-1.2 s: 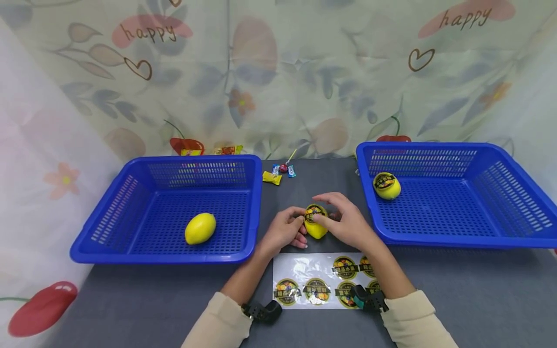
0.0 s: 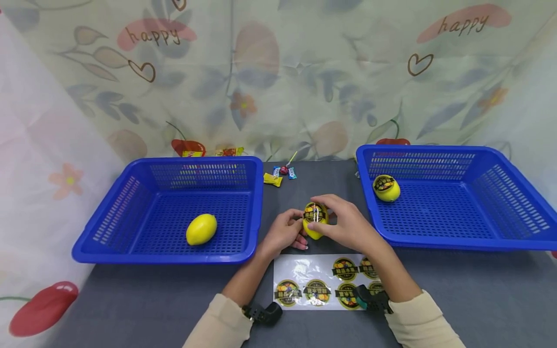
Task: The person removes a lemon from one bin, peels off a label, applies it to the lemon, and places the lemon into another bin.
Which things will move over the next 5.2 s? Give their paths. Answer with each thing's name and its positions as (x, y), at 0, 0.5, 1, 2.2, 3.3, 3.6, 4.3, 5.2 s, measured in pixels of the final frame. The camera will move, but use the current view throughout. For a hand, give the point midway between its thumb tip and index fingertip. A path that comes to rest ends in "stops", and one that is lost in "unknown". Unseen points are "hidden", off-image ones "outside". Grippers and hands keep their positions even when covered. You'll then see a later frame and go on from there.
yellow lemon: (315, 220) (344, 197) (393, 188) (388, 212) stops
left hand: (305, 216) (306, 217) (307, 218) (308, 221) (312, 238) (277, 225) (210, 218) (215, 227)
right hand: (309, 211) (338, 189) (384, 179) (374, 204) (347, 246) (344, 260) (356, 274) (361, 277)

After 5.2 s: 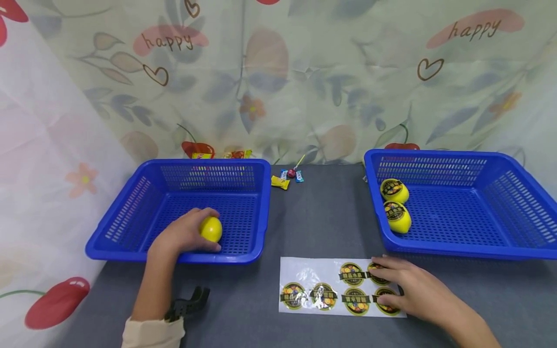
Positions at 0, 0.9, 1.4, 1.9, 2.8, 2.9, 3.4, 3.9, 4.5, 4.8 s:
yellow lemon: (209, 230) (240, 209) (285, 206) (325, 219) (332, 228) (332, 228) (337, 227) (343, 225) stops
left hand: (223, 228) (252, 209) (296, 209) (334, 221) (339, 228) (339, 229) (342, 228) (341, 225) (346, 271) (349, 273)

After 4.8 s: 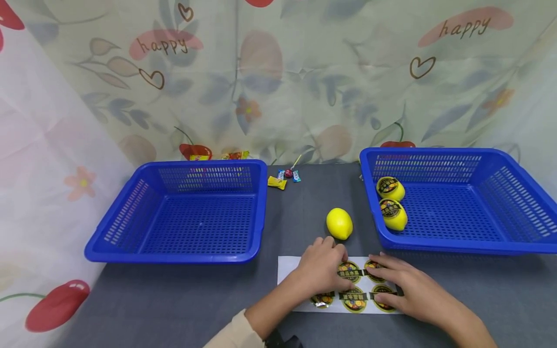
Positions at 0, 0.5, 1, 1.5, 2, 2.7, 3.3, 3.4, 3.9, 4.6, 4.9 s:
round black and gold label sticker: (350, 272) (350, 272) (352, 272) (339, 247) (330, 221) (330, 219) (330, 219) (330, 219) (330, 220) (332, 221) (335, 222)
left hand: (347, 271) (347, 268) (347, 264) (339, 240) (329, 208) (331, 209) (331, 210) (331, 210) (332, 210) (328, 215) (329, 217)

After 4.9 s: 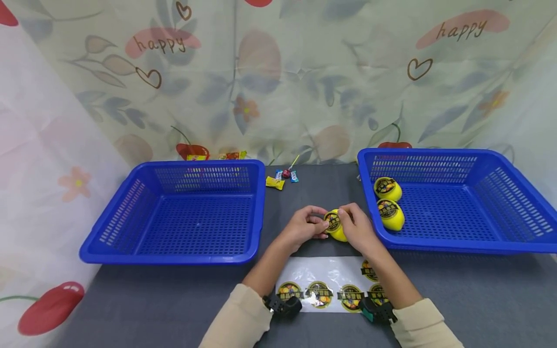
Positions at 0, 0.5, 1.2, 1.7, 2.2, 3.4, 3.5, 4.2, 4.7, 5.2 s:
yellow lemon: (337, 225) (337, 226) (337, 225) (334, 225) (337, 224) (331, 225) (332, 225) (330, 224) (326, 219) (329, 223)
left hand: (327, 217) (326, 219) (326, 220) (324, 216) (321, 214) (323, 215) (323, 214) (320, 215) stops
right hand: (338, 209) (334, 208) (329, 212) (329, 209) (333, 208) (332, 207) (332, 208) (330, 207) (322, 216) (321, 219)

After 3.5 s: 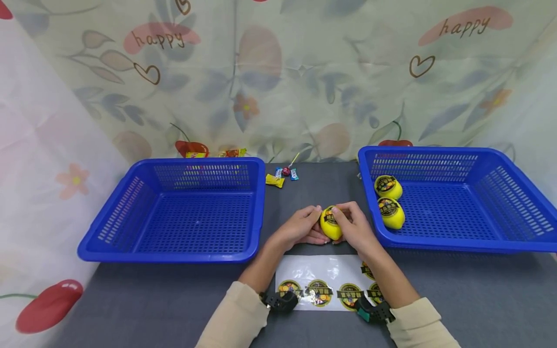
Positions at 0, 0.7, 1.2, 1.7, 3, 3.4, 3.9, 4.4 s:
yellow lemon: (332, 223) (330, 223) (326, 218) (329, 222) (324, 220) (324, 219) (333, 208) hidden
round black and gold label sticker: (332, 216) (330, 215) (327, 212) (332, 219) (320, 212) (318, 210) (326, 202) hidden
left hand: (323, 212) (320, 213) (318, 208) (320, 209) (320, 210) (313, 202) (308, 205) unknown
right hand: (333, 206) (331, 206) (322, 215) (321, 218) (315, 219) (315, 217) (324, 209) unknown

